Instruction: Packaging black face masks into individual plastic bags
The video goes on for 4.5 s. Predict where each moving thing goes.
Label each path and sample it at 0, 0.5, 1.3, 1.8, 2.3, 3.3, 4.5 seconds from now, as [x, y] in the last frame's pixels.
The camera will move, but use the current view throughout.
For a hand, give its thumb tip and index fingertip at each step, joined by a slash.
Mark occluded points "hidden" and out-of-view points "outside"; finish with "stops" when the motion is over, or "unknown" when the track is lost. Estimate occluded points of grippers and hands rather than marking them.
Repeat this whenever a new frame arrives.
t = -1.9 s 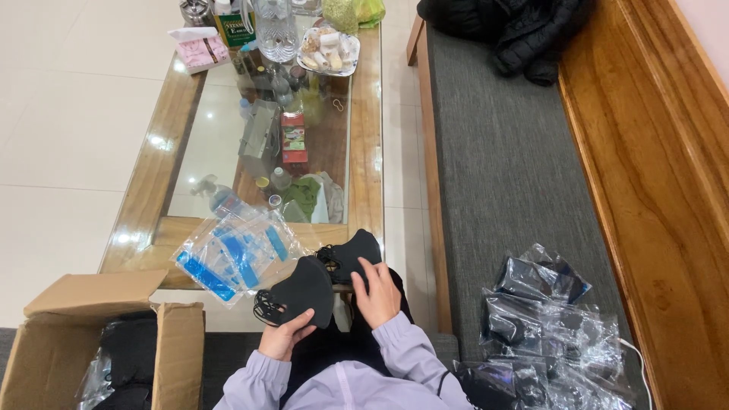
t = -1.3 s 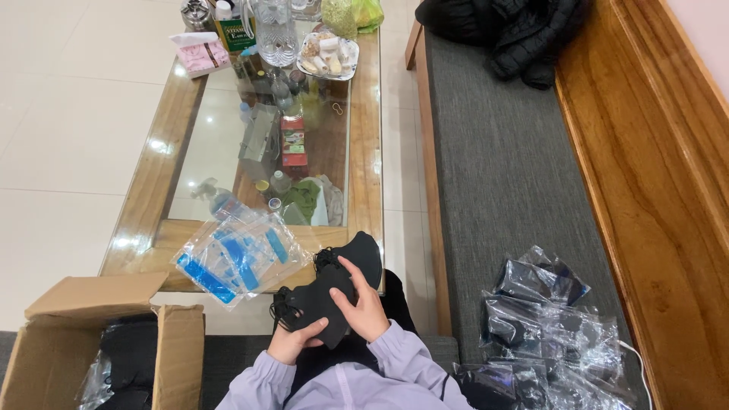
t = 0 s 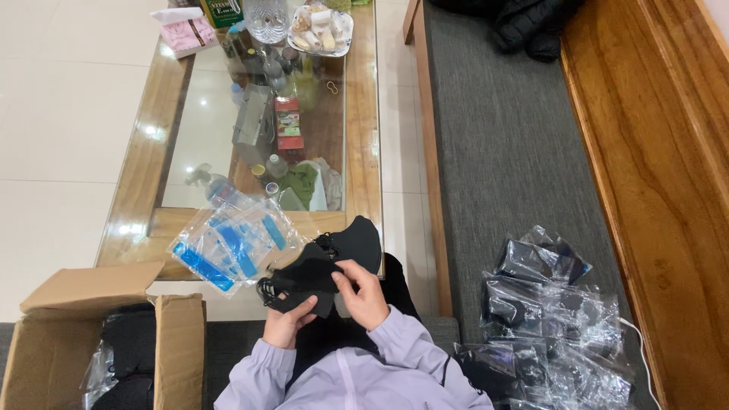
bunch of black face masks: [296, 287] [279, 280] [288, 279] [291, 280] [311, 282] [316, 301] [274, 280]
left hand: [315, 299]/[306, 288] [295, 295]/[284, 286] [302, 295]/[289, 283] [304, 295]/[294, 286] [320, 298]/[313, 284] [327, 308]/[325, 300] [289, 295]/[278, 285]
right hand: [335, 274]/[334, 268] [368, 249]/[373, 240] [367, 253]/[381, 233] [364, 250]/[376, 233] [337, 266]/[342, 242] [335, 274]/[329, 273] [366, 249]/[369, 245]

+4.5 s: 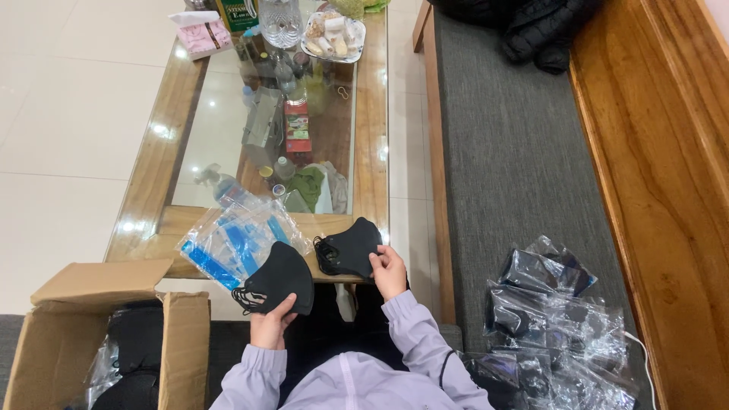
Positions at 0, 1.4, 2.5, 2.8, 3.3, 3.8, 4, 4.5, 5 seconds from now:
bunch of black face masks: [279, 281] [315, 288] [321, 304] [321, 304] [314, 289] [308, 273] stops
left hand: [294, 296]/[284, 286] [327, 303]/[323, 292] [333, 315]/[327, 309] [333, 314]/[327, 304] [321, 299]/[316, 287] [320, 283]/[317, 273] [320, 284]/[317, 274] [321, 285]/[319, 277] [325, 293]/[319, 284]
right hand: [372, 253]/[375, 249] [335, 282]/[337, 258] [340, 276]/[338, 278] [343, 274]/[334, 265] [338, 279]/[338, 259] [338, 279]/[341, 254] [340, 279]/[342, 254] [341, 278]/[339, 256] [336, 285]/[334, 276]

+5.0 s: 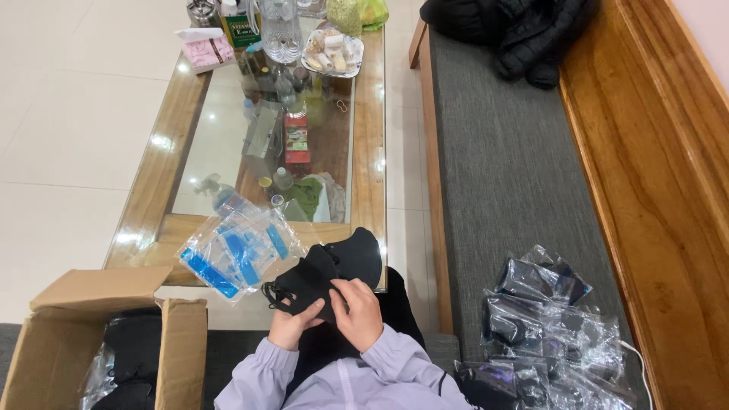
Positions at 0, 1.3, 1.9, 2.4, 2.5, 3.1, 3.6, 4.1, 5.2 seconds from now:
bunch of black face masks: [305, 284] [295, 290] [310, 295] [308, 296] [308, 297] [298, 292] [275, 287] [285, 287] [312, 293]
left hand: [322, 300]/[317, 292] [307, 306]/[295, 293] [320, 306]/[313, 296] [320, 307]/[312, 293] [321, 308]/[314, 294] [315, 306]/[306, 293] [291, 303]/[279, 291] [300, 304]/[287, 288] [326, 310]/[320, 296]
right hand: [333, 292]/[332, 282] [367, 265]/[370, 247] [334, 287]/[333, 264] [334, 285]/[330, 268] [332, 286]/[332, 280] [336, 284]/[333, 279] [367, 260]/[374, 251] [368, 264]/[375, 246] [330, 287]/[333, 268]

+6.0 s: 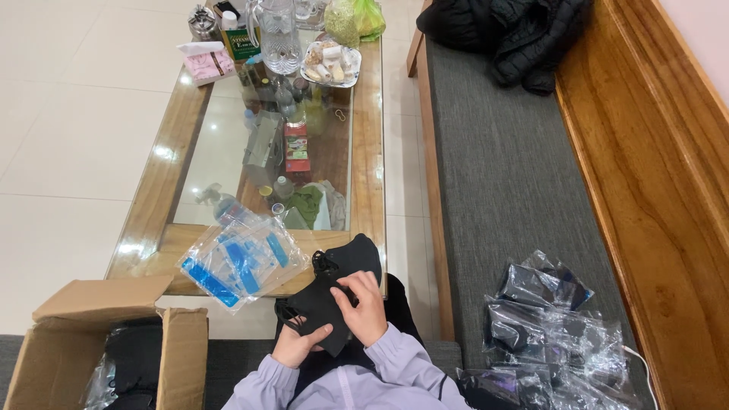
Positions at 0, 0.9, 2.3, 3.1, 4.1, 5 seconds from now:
bunch of black face masks: [318, 313] [280, 299] [310, 303] [319, 311] [278, 300] [287, 300]
left hand: [332, 326]/[318, 314] [290, 311]/[281, 304] [316, 312]/[301, 312] [329, 326]/[322, 320] [288, 315]/[276, 300] [296, 314]/[285, 299]
right hand: [334, 288]/[337, 286] [370, 268]/[373, 261] [333, 288]/[336, 267] [337, 286]/[339, 285] [357, 270]/[362, 264] [367, 275]/[370, 258]

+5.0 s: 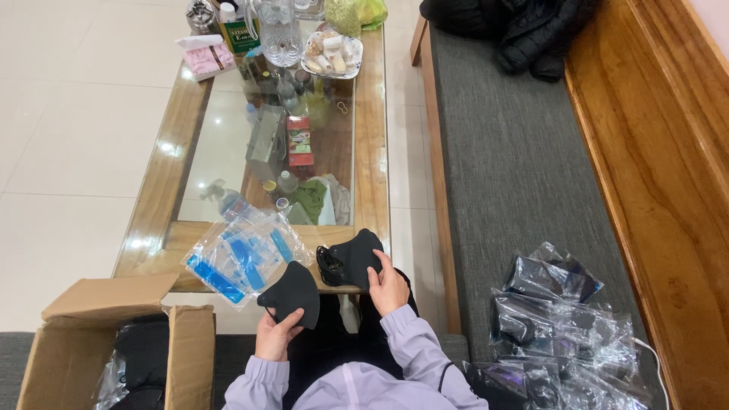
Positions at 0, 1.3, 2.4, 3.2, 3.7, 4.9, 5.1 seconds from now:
bunch of black face masks: [292, 295] [312, 298] hidden hidden hidden hidden hidden
left hand: [300, 309]/[290, 295] [319, 314]/[309, 301] [296, 306]/[291, 291] [350, 277]/[345, 239] [349, 280]/[350, 243] [347, 280]/[357, 247] [342, 282]/[357, 250]
right hand: [371, 270]/[374, 252] [328, 298]/[331, 301] [374, 260]/[383, 243] [358, 271]/[374, 258] [359, 275]/[363, 256] [365, 277]/[366, 251] [364, 278]/[365, 254]

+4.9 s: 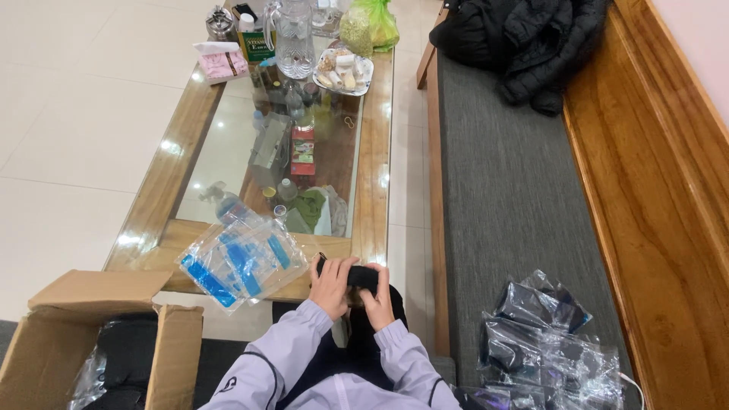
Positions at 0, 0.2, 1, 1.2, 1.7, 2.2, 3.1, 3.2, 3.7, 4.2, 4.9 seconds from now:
stack of black face masks: [355, 276] [356, 277] [338, 295] [337, 296] [348, 288] [365, 288] [355, 296] [357, 298] [362, 295] [356, 305] [353, 296]
clear plastic bag with blue print: [263, 252] [263, 252] [263, 252] [263, 252] [265, 257] [309, 262] [316, 257] [320, 256] [335, 249] [316, 261] [329, 257]
left hand: [343, 292]/[357, 259] [338, 294]/[356, 262] [335, 287]/[334, 282] [326, 280]/[330, 282] [316, 275]/[299, 255] [336, 294]/[331, 282] [337, 281]/[339, 271] [341, 286]/[345, 268] [349, 301]/[356, 289] [347, 293]/[331, 267] [336, 280]/[335, 270]
right hand: [362, 290]/[365, 264] [361, 291]/[364, 267] [347, 298]/[343, 290] [335, 288]/[357, 274] [349, 287]/[357, 279] [361, 290]/[373, 274] [350, 299]/[355, 275] [351, 296]/[358, 273] [362, 281]/[360, 275] [352, 291]/[354, 283] [358, 292]/[360, 276]

